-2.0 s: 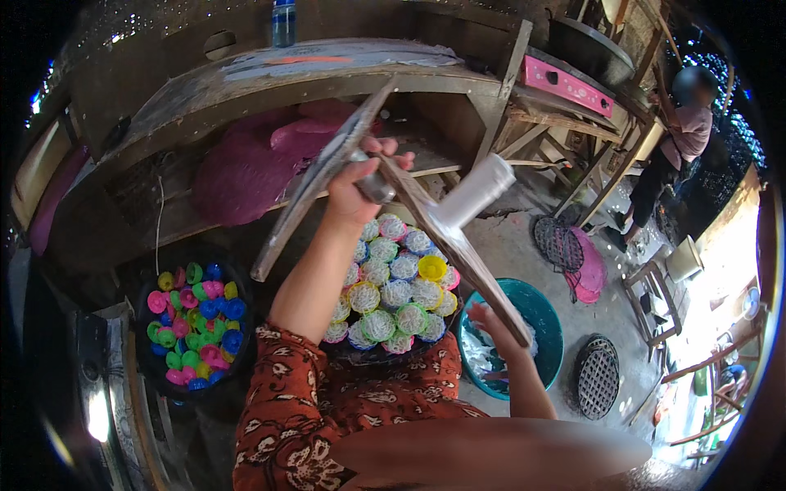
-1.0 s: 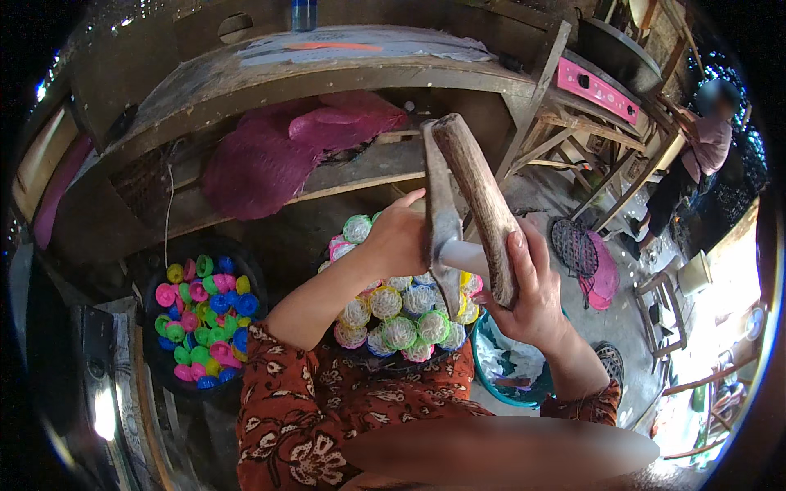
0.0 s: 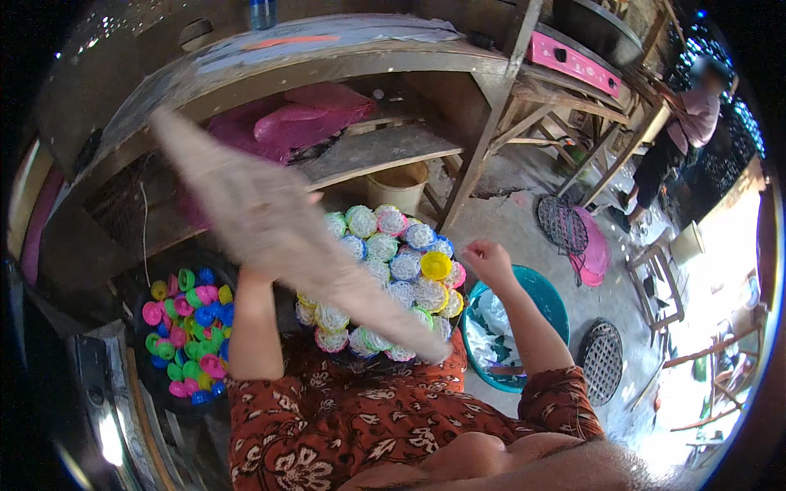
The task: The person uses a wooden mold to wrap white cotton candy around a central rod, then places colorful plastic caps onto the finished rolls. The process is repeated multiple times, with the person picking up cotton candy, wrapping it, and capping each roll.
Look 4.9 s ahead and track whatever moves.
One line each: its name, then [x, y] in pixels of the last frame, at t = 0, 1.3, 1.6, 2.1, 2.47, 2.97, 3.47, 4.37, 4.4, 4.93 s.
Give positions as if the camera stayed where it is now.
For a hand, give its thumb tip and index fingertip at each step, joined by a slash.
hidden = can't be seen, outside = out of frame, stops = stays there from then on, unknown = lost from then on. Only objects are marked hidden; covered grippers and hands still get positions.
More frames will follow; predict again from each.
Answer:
wooden press handle with metal cylinder: hidden [405, 233] [452, 282] [450, 242] [445, 241] [450, 235] [440, 234] [440, 215] [441, 217] [527, 343]
wooden press handle with white plunger: [289, 236] [461, 211] [523, 208] [476, 216] [467, 223] [467, 223] [463, 227] [474, 230] [477, 231] [555, 349]
left hand: [290, 212]/[289, 194] [389, 237]/[416, 157] [348, 148]/[402, 53] [374, 145]/[395, 148] [366, 153]/[384, 157] [372, 151]/[390, 160] [369, 151]/[388, 163] [366, 115]/[426, 121] [368, 116]/[430, 120] [366, 264]/[371, 245]
right hand: [461, 250]/[466, 252] [503, 273]/[442, 277] [561, 263]/[475, 310] [517, 236]/[484, 273] [503, 240]/[482, 268] [499, 239]/[490, 262] [492, 251]/[490, 258] [494, 316]/[490, 286] [498, 317]/[494, 286] [552, 404]/[516, 384]

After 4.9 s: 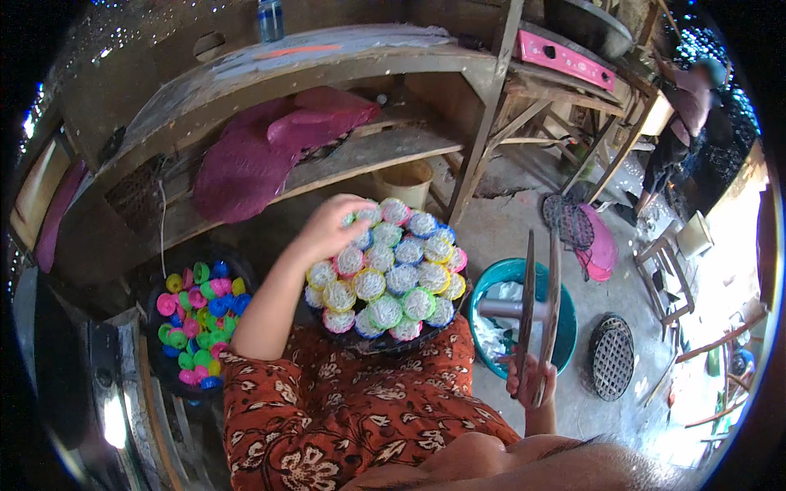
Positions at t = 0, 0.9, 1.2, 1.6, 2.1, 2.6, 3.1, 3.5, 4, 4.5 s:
wooden press handle with metal cylinder: [524, 311] [441, 370] [439, 367] [437, 365] stops
wooden press handle with white plunger: [551, 313] [462, 362] stops
green plastic cup mold: hidden hidden hidden hidden hidden [165, 296] [265, 305] [274, 309] [288, 314] [359, 297]
pink plastic cup mold: hidden hidden hidden hidden hidden hidden hidden [268, 298] [274, 342] [270, 329]
yellow plastic cup mold: hidden hidden hidden hidden hidden hidden hidden hidden [279, 327] [263, 309]
blue plastic cup mold: hidden hidden hidden hidden hidden hidden hidden hidden [270, 319] [262, 305]
blue plastic cup mold: hidden hidden hidden hidden hidden [176, 317] [302, 316] [324, 326] [362, 360] [362, 360]
left hand: [367, 225]/[372, 209] [194, 341]/[188, 332] [209, 315]/[201, 310] [154, 321]/[145, 325] [194, 332]/[185, 323] [147, 286]/[166, 282] [244, 284]/[267, 279] [250, 283]/[277, 273] [247, 326]/[283, 320] [234, 315]/[273, 311]
right hand: [551, 366]/[514, 349] [481, 380]/[479, 383] [482, 400]/[485, 390] [477, 393]/[483, 385] [474, 339]/[478, 327] [354, 304]/[348, 267] [262, 306]/[261, 291] [271, 322]/[260, 296] [307, 315]/[305, 305] [375, 315]/[374, 305]

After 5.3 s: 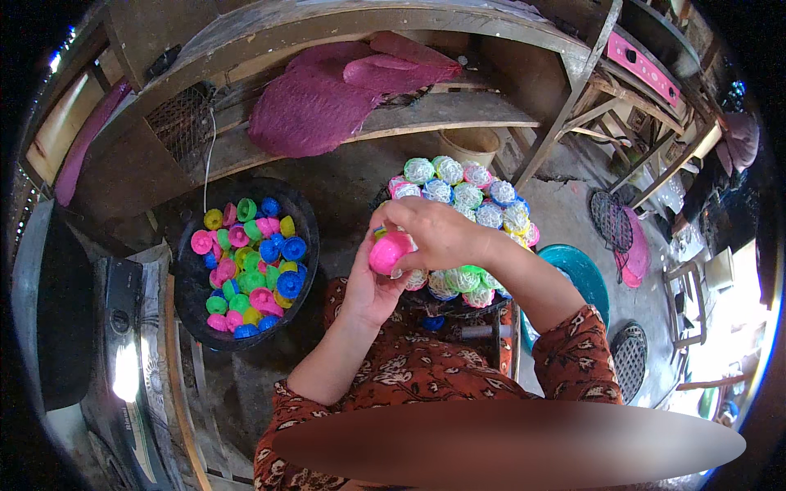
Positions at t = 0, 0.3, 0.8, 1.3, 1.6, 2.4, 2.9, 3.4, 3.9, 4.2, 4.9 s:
pink plastic cup mold: [391, 253] [406, 227] [424, 254] [428, 250] [428, 250] [428, 250] [431, 251] stops
green plastic cup mold: [358, 255] [361, 252] [358, 251] [374, 224] [387, 207] [416, 223] stops
yellow plastic cup mold: hidden hidden hidden hidden [360, 217] [400, 270] [392, 264] [390, 193] [424, 182] [435, 158] [441, 160]
blue plastic cup mold: hidden hidden hidden hidden hidden [395, 258] [388, 250] [379, 181] [409, 191] [422, 195] [422, 195]
blue plastic cup mold: [432, 323] [432, 323] [432, 323] [432, 323] [432, 323] [432, 323] [432, 323] [432, 323] [432, 323] [432, 323] [412, 319]
left hand: [365, 234]/[388, 233] [333, 237]/[357, 235] [330, 234]/[357, 234] [344, 202]/[374, 203] [340, 198]/[367, 200] [378, 254]/[403, 253] [371, 248]/[401, 247] [357, 179]/[392, 179] [362, 291]/[364, 292] [409, 319]/[406, 312] [409, 335]/[401, 325]
right hand: [397, 263]/[386, 234] [424, 249]/[420, 237] [442, 261]/[435, 250] [385, 205]/[380, 197] [389, 188]/[387, 181] [421, 210]/[429, 203] [440, 238]/[441, 232] [393, 178]/[387, 168] [431, 178]/[433, 174] [437, 155]/[439, 157] [457, 136]/[463, 134]

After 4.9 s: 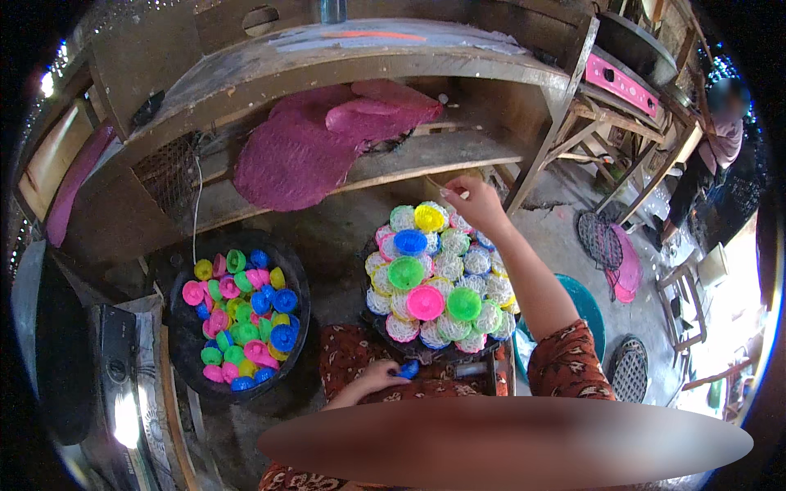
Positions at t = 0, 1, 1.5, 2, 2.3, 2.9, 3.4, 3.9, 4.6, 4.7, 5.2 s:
blue plastic cup mold: [409, 368] [463, 208] [457, 216] [455, 217] [451, 223] [457, 220] stops
blue plastic cup mold: hidden hidden hidden hidden hidden hidden [251, 304] [283, 295] [466, 215] [487, 217] [484, 229]
left hand: [407, 384]/[398, 374] [444, 237]/[441, 204] [435, 242]/[425, 229] [404, 222]/[399, 210] [323, 229]/[321, 210] [241, 320]/[233, 313] [254, 311]/[250, 305] [237, 287]/[276, 277] [294, 305]/[319, 296] [287, 305]/[312, 295] [283, 306]/[309, 295]
right hand: [443, 193]/[450, 188] [477, 203]/[476, 201] [471, 213]/[473, 208] [450, 234]/[451, 202] [448, 246]/[446, 213] [432, 297]/[419, 260] [455, 322]/[449, 284] [308, 357]/[284, 306] [494, 206]/[491, 200] [510, 208]/[508, 206] [503, 220]/[502, 217]

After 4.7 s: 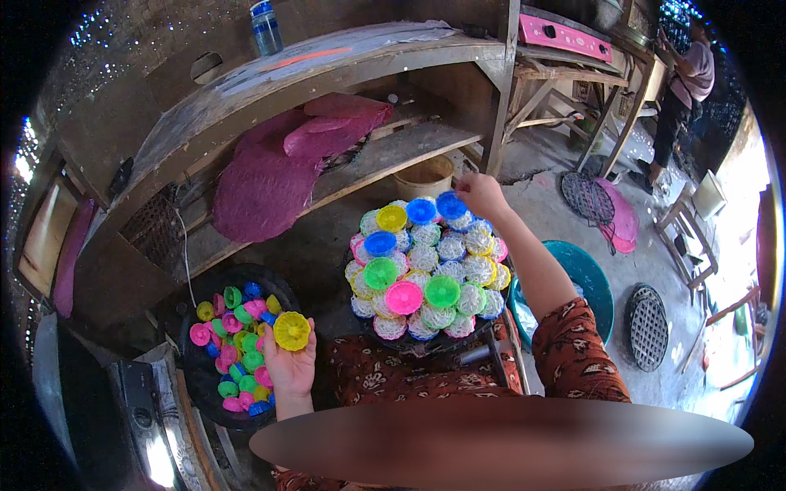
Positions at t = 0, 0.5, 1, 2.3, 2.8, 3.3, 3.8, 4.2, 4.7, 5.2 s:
yellow plastic cup mold: [291, 330] [287, 332] [380, 240] [479, 224] [478, 225] [478, 229] stops
blue plastic cup mold: hidden hidden hidden hidden hidden hidden [277, 377] [277, 373] [258, 375] [208, 349]
left hand: [264, 327]/[283, 315] [262, 329]/[281, 316] [351, 226]/[379, 215] [459, 225]/[471, 176] [440, 217]/[445, 160] [331, 274]/[312, 211] [239, 349]/[233, 328] [283, 381]/[278, 347] [264, 382]/[269, 355] [206, 343]/[209, 324]
right hand: [458, 192]/[458, 190] [459, 205]/[459, 202] [395, 231]/[383, 215] [496, 212]/[495, 214] [495, 211]/[493, 209] [485, 218]/[482, 214] [497, 248]/[497, 238] [503, 285]/[504, 272] [502, 290]/[503, 276] [465, 325]/[460, 307]

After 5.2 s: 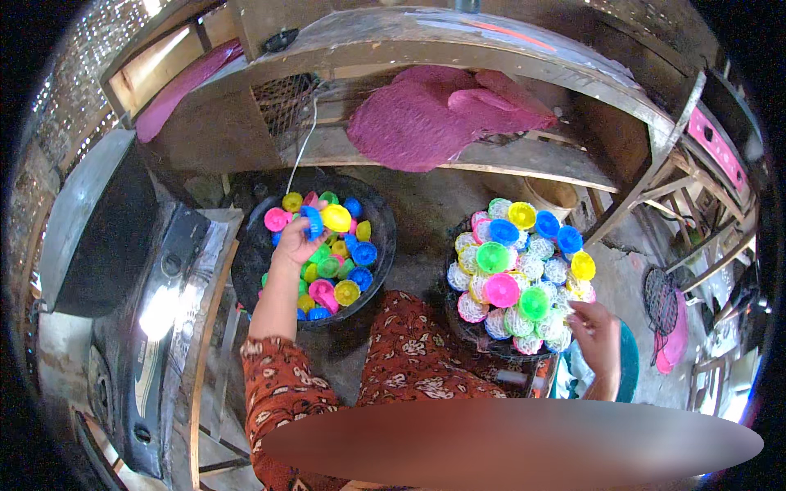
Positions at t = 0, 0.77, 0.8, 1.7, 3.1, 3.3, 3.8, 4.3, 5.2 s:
yellow plastic cup mold: [335, 218] [575, 245] [581, 250] [587, 281] [581, 286] stops
blue plastic cup mold: [312, 222] [419, 283] [419, 282] [474, 274] [567, 297] [567, 296] [562, 305] stops
left hand: [310, 216]/[322, 202] [417, 279]/[423, 260] [419, 274]/[424, 257] [474, 242]/[500, 251] [547, 311]/[546, 307] [548, 311]/[550, 304] [330, 217]/[325, 203] [333, 217]/[318, 217] [373, 265]/[372, 243]
right hand: [572, 323]/[574, 306] [597, 249]/[604, 237] [609, 250]/[616, 243] [616, 270]/[622, 263] [589, 297]/[593, 299] [589, 297]/[593, 299] [621, 327]/[621, 330] [615, 333]/[614, 336] [608, 318]/[614, 316]

